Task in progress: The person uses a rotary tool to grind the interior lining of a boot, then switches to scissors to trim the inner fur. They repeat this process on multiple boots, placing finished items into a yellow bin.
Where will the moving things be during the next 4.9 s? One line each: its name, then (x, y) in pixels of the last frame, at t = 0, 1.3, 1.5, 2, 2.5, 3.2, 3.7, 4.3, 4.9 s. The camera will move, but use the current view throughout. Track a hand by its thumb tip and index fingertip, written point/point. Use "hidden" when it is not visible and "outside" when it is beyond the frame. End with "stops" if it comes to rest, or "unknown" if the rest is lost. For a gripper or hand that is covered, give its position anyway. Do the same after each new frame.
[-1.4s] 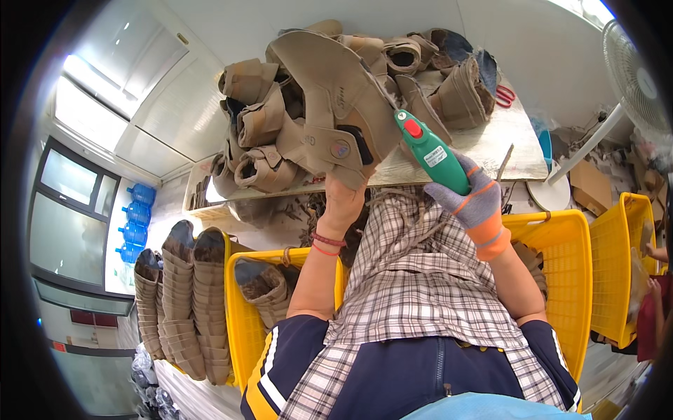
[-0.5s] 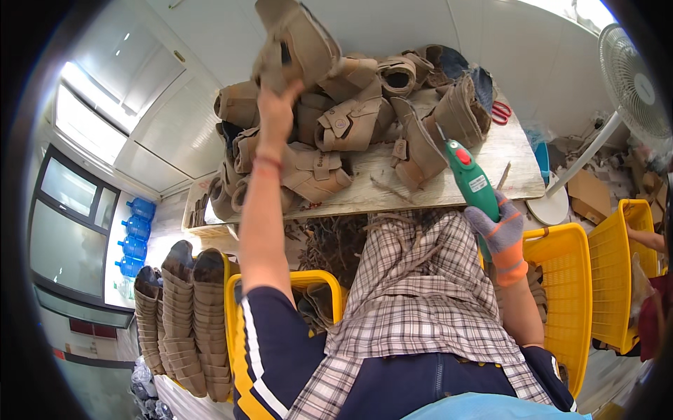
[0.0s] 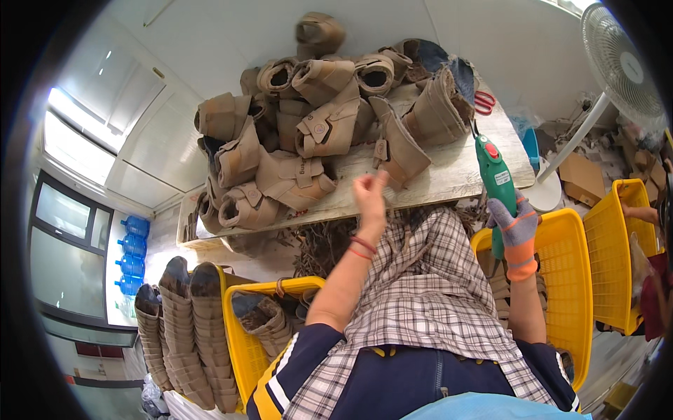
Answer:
green electric cutter: (495, 174) (449, 212) (448, 212) (443, 212) (438, 202) (457, 181) (505, 167) (529, 193) (487, 187)
tan fur-lined boot upper: (397, 147) (346, 170) (348, 170) (363, 168) (363, 160) (391, 155) (363, 66) (347, 43) (347, 43)
tan fur-lined boot upper: (440, 108) (440, 108) (440, 108) (440, 108) (440, 108) (440, 108) (440, 108) (445, 110) (351, 123)
left hand: (382, 174)/(372, 177) (297, 167)/(299, 162) (302, 167)/(306, 161) (317, 168)/(330, 153) (348, 194)/(350, 168) (395, 223)/(407, 210) (349, 123)/(339, 99) (431, 129)/(419, 122) (311, 121)/(321, 109)
right hand: (490, 204)/(496, 188) (454, 233)/(468, 198) (453, 234)/(466, 197) (447, 239)/(459, 199) (436, 237)/(450, 196) (454, 212)/(463, 188) (497, 191)/(500, 178) (521, 214)/(522, 211) (482, 215)/(494, 190)

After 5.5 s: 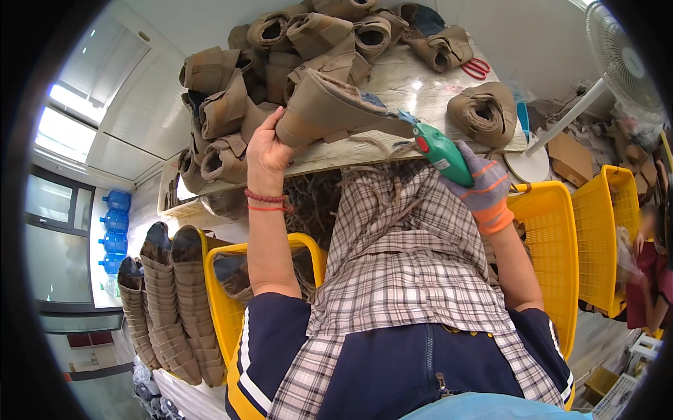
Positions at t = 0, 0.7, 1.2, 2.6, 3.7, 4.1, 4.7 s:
green electric cutter: (443, 154) (436, 150) (437, 141) (499, 134) (521, 170) (513, 157) (451, 157)
tan fur-lined boot upper: (328, 109) (343, 101) (353, 81) outside outside stops
tan fur-lined boot upper: (482, 113) (482, 113) (482, 113) (482, 113) (418, 89) (347, 57) (328, 103)
left hand: (277, 109)/(295, 100) (296, 103)/(315, 87) (326, 114)/(327, 85) (288, 11)/outside (411, 103)/(404, 96) (301, 53)/(309, 47) (270, 109)/(282, 98)
right hand: (445, 178)/(461, 142) (438, 175)/(458, 136) (432, 175)/(455, 132) (495, 160)/(500, 147) (513, 187)/(514, 185) (503, 179)/(508, 170) (450, 182)/(470, 145)

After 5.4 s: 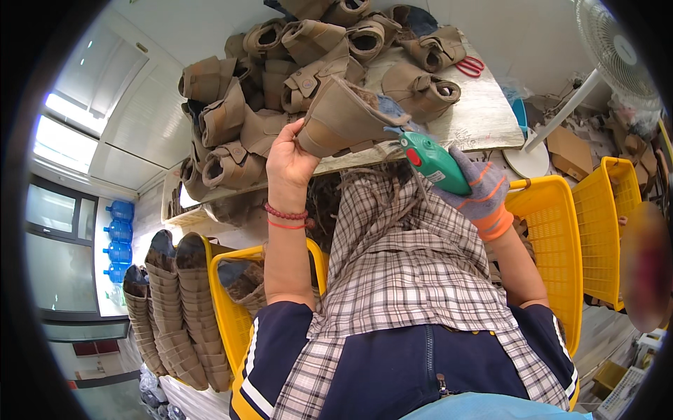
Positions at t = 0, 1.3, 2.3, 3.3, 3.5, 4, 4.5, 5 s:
green electric cutter: (433, 162) (431, 133) (510, 133) (503, 149) (500, 150) (448, 159) (442, 173) (435, 173)
tan fur-lined boot upper: (343, 117) (344, 95) (260, 12) (254, 45) stops
tan fur-lined boot upper: (420, 91) (420, 91) (420, 91) (363, 129) (364, 134) (323, 137) (334, 140) (350, 138)
left hand: (298, 122)/(313, 109) (360, 165)/(367, 154) (269, 23)/(264, 11) (362, 142)/(355, 153) (343, 133)/(349, 137) (270, 139)/(284, 127) (285, 138)/(298, 127) (307, 132)/(325, 122)
right hand: (439, 187)/(455, 147) (428, 168)/(443, 135) (507, 155)/(507, 152) (498, 171)/(499, 167) (495, 173)/(497, 166) (446, 189)/(463, 150) (448, 197)/(460, 158) (442, 197)/(454, 156)

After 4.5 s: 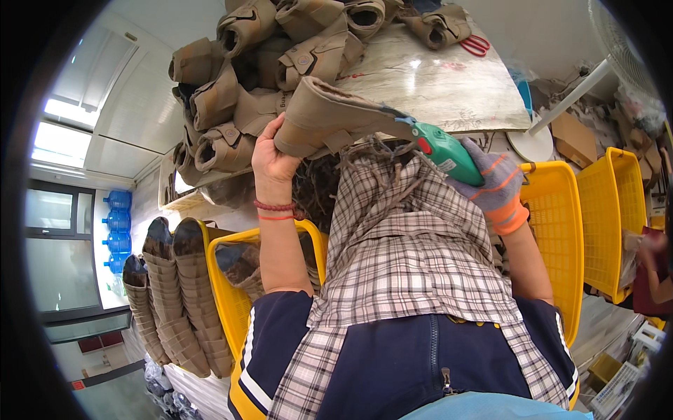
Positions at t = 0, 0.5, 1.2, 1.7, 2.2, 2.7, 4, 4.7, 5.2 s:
green electric cutter: (447, 153) (440, 152) (431, 135) (438, 116) (467, 105) (505, 113) (454, 81) stops
red-handled scissors: (473, 45) (473, 45) (473, 45) (473, 45) (473, 45) (473, 45) (473, 45) (497, 53) (530, 101)
tan fur-lined boot upper: (331, 118) (350, 115) (354, 74) (354, 68) (383, 98) (422, 150) (343, 120) (362, 125) (339, 210)
left hand: (279, 117)/(292, 105) (303, 110)/(322, 99) (341, 122)/(332, 90) (366, 133)/(371, 119) (356, 164)/(368, 150) (390, 180)/(384, 168) (287, 156)/(295, 143) (306, 144)/(319, 143) (313, 222)/(303, 207)
right hand: (453, 179)/(467, 139) (447, 179)/(461, 137) (430, 172)/(449, 126) (433, 151)/(449, 118) (460, 132)/(467, 119) (501, 127)/(501, 131) (489, 54)/(490, 47) (498, 70)/(498, 66) (525, 110)/(529, 106)

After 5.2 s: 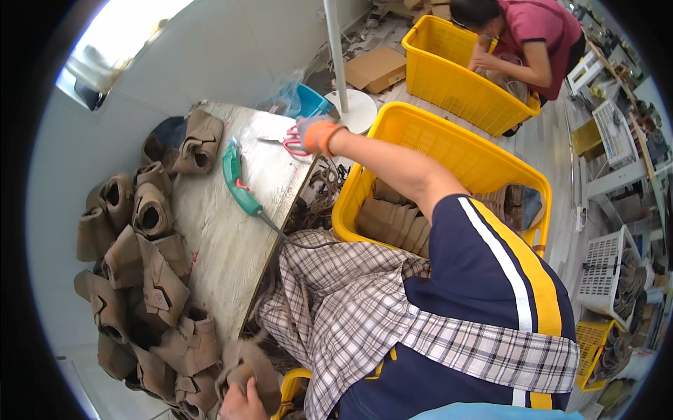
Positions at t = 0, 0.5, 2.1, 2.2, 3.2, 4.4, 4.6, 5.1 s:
red-handled scissors: (290, 143) (337, 215) (309, 243) (311, 246) (268, 319) (274, 326) (265, 318) (261, 314)
tan fur-lined boot upper: (249, 376) (239, 370) (330, 232) (333, 230) (272, 332) stops
left hand: (247, 393)/(236, 386) (204, 410)/(198, 396) (261, 287)/(256, 277) (258, 290)/(255, 280) (261, 358)/(267, 346) (263, 360)/(265, 347) (258, 359)/(261, 346) unknown
right hand: (304, 140)/(306, 131) (345, 238)/(336, 220) (352, 240)/(332, 231) (354, 239)/(335, 230) (302, 297)/(289, 285) (297, 306)/(287, 299) (292, 295)/(280, 285) (284, 283)/(275, 279)

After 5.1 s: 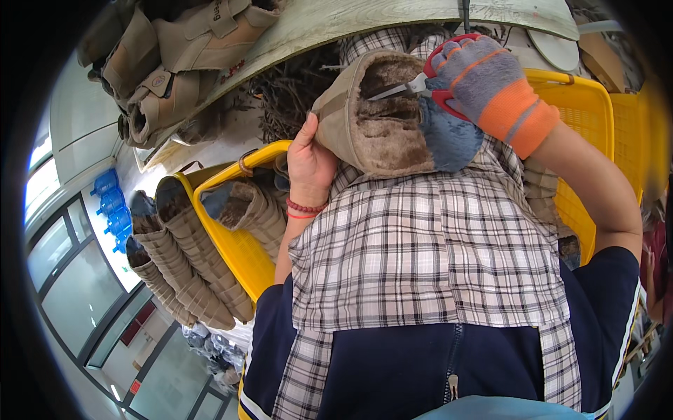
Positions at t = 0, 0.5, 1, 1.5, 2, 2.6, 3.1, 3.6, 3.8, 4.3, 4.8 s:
green electric cutter: outside outside outside outside hidden (606, 118) (550, 150) (534, 132) hidden hidden hidden
red-handled scissors: (423, 84) (434, 78) outside (524, 1) outside (600, 140) (541, 167) (555, 131) (535, 99) (480, 75) (378, 117)
tan fur-lined boot upper: (389, 119) (392, 116) (351, 60) outside outside outside outside outside outside outside hidden
tan fur-lined boot upper: (213, 36) (213, 36) (213, 36) (213, 36) (213, 36) (213, 36) (213, 36) (197, 44) (227, 20) (356, 107) (349, 122)
right hand: (453, 79)/(448, 64) (458, 82)/(458, 57) outside (520, 2)/(540, 9) outside (592, 139)/(587, 127) (534, 151)/(533, 153) (547, 127)/(553, 127) (524, 100)/(535, 93) (469, 112)/(484, 74) (404, 120)/(399, 99)

